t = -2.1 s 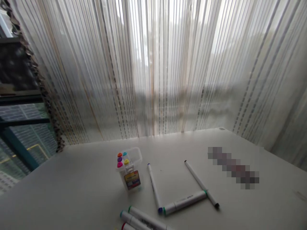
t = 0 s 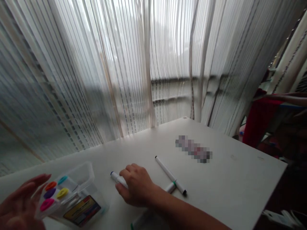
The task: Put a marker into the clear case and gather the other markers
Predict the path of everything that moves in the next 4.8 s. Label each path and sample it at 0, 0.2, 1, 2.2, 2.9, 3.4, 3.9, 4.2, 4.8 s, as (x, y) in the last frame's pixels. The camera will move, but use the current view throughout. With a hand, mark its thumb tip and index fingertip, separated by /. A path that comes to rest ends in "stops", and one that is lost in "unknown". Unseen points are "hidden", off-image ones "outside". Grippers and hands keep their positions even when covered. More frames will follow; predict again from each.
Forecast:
white marker with dark blue caps: (122, 181) (120, 183) (123, 184) (96, 149) (101, 169) (94, 167) (93, 171) (88, 174) (84, 177)
right hand: (117, 187)/(121, 180) (114, 192)/(119, 182) (124, 192)/(127, 184) (70, 161)/(72, 162) (92, 169)/(86, 171) (86, 172)/(85, 175) (96, 173)/(90, 171) (94, 175)/(85, 172) (90, 173)/(85, 171)

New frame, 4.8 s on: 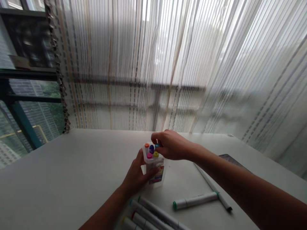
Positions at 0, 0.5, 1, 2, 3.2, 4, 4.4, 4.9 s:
white marker with black caps: (212, 186) (212, 186) (212, 186) (213, 185) (174, 177) (168, 190) (165, 193) (167, 181)
white marker with green caps: (162, 215) (162, 215) (162, 215) (162, 215) (162, 215) (162, 215) (162, 215) (145, 217)
white marker with light blue caps: (151, 217) (151, 217) (151, 217) (151, 217) (151, 217) (151, 217) (151, 217) (143, 224)
left hand: (158, 167)/(152, 149) (158, 167)/(151, 147) (158, 167)/(152, 149) (153, 168)/(148, 157) (152, 167)/(147, 156) (152, 168)/(147, 158) (153, 166)/(147, 150) (154, 163)/(149, 152)
right hand: (157, 148)/(153, 146) (156, 148)/(150, 147) (173, 161)/(174, 169) (197, 165)/(197, 162) (178, 158)/(179, 164) (171, 164)/(169, 167) (172, 168)/(173, 170) outside/(154, 224)

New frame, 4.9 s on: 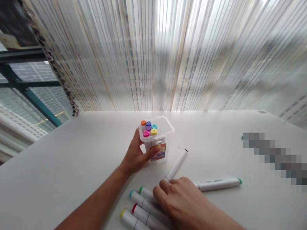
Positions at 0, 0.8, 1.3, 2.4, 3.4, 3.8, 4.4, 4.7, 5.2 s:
white marker with black caps: (176, 167) (176, 167) (176, 167) (187, 155) (184, 147) stops
white marker with green caps: (151, 196) (168, 187) (185, 198) (221, 217) (207, 200) (197, 192) (197, 194) (201, 203) (199, 187)
white marker with light blue caps: (148, 206) (157, 185) (175, 199) (204, 204) (188, 183) (187, 183) (190, 192) (192, 199) (192, 186)
white marker with red caps: (150, 219) (153, 193) (165, 202) (196, 202) (184, 192) (184, 192) (184, 192) (185, 196) (186, 186)
white marker with yellow caps: (135, 222) (135, 222) (148, 209) (176, 191) (176, 191) (176, 191) (176, 191) (176, 193) (176, 180)
left hand: (160, 146)/(154, 133) (160, 146)/(154, 132) (160, 146)/(154, 131) (156, 143)/(150, 129) stops
right hand: (158, 219)/(161, 204) outside/(151, 229) (149, 222)/(148, 219) (178, 164)/(179, 165) (186, 157)/(184, 154) (181, 154)/(180, 155) (180, 159)/(180, 159) (172, 168)/(177, 160) (179, 154)/(181, 148)

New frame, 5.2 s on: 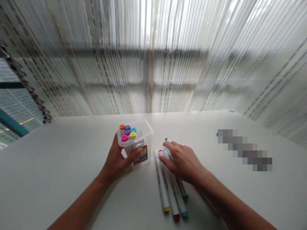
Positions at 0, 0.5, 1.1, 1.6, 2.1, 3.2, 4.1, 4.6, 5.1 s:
white marker with black caps: (168, 142) (178, 154) (173, 145) (184, 162) (186, 169) (185, 172) (185, 169) (177, 145) (177, 145)
white marker with teal-green caps: (186, 180) (186, 180) (186, 188) (185, 185) (185, 185) (180, 176) (180, 171) (186, 183) (186, 183)
white marker with green caps: (180, 184) (174, 173) (174, 173) (174, 173) (174, 173) (174, 173) (174, 173) (177, 172) (181, 183)
right hand: (163, 154)/(165, 148) (175, 149)/(176, 149) (174, 154)/(177, 157) (180, 154)/(179, 150) (177, 157)/(179, 160) (173, 153)/(171, 145) (175, 150)/(172, 143) (170, 153)/(168, 146) (162, 159)/(162, 150)

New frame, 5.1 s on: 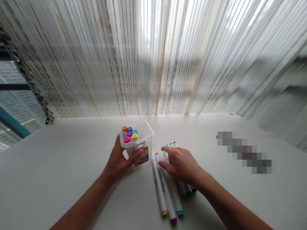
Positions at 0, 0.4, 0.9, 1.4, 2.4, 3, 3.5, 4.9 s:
white marker with black caps: (177, 146) (177, 146) (177, 146) (182, 155) (196, 177) (195, 172) (197, 176) (197, 176)
white marker with teal-green caps: (187, 188) (187, 188) (187, 188) (189, 184) (192, 178) (190, 173) (192, 176) (191, 176)
white marker with green caps: (180, 185) (180, 185) (185, 177) (185, 177) (187, 175) (183, 168) (185, 171) (185, 173)
white marker with light blue caps: (173, 185) (176, 194) (180, 180) (183, 183) (181, 175) (180, 172) (177, 166) (177, 166)
white marker with red caps: (165, 188) (168, 188) (173, 178) (175, 179) (174, 171) (173, 170) (170, 165) (170, 162)
white marker with yellow caps: (159, 183) (158, 185) (166, 168) (166, 166) (164, 161) stops
right hand: (162, 161)/(162, 152) (155, 169)/(158, 157) (167, 152)/(169, 144) (163, 159)/(167, 146) (169, 151)/(170, 142) (172, 149)/(174, 137) (168, 150)/(174, 135) (168, 156)/(171, 138)

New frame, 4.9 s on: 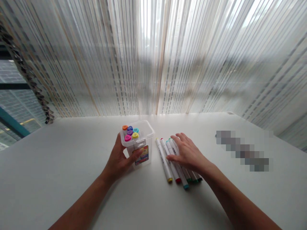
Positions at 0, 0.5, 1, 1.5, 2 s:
white marker with black caps: (196, 174) (196, 174) (196, 171) (195, 170) (191, 160)
white marker with teal-green caps: (191, 174) (191, 173) (189, 168) (186, 166) (184, 162)
white marker with green caps: (185, 171) (184, 169) (179, 159) (176, 158) (176, 158)
right hand: (168, 155)/(171, 137) (172, 148)/(173, 136) (174, 145)/(176, 136) (177, 143)/(177, 138) (177, 143)/(179, 148)

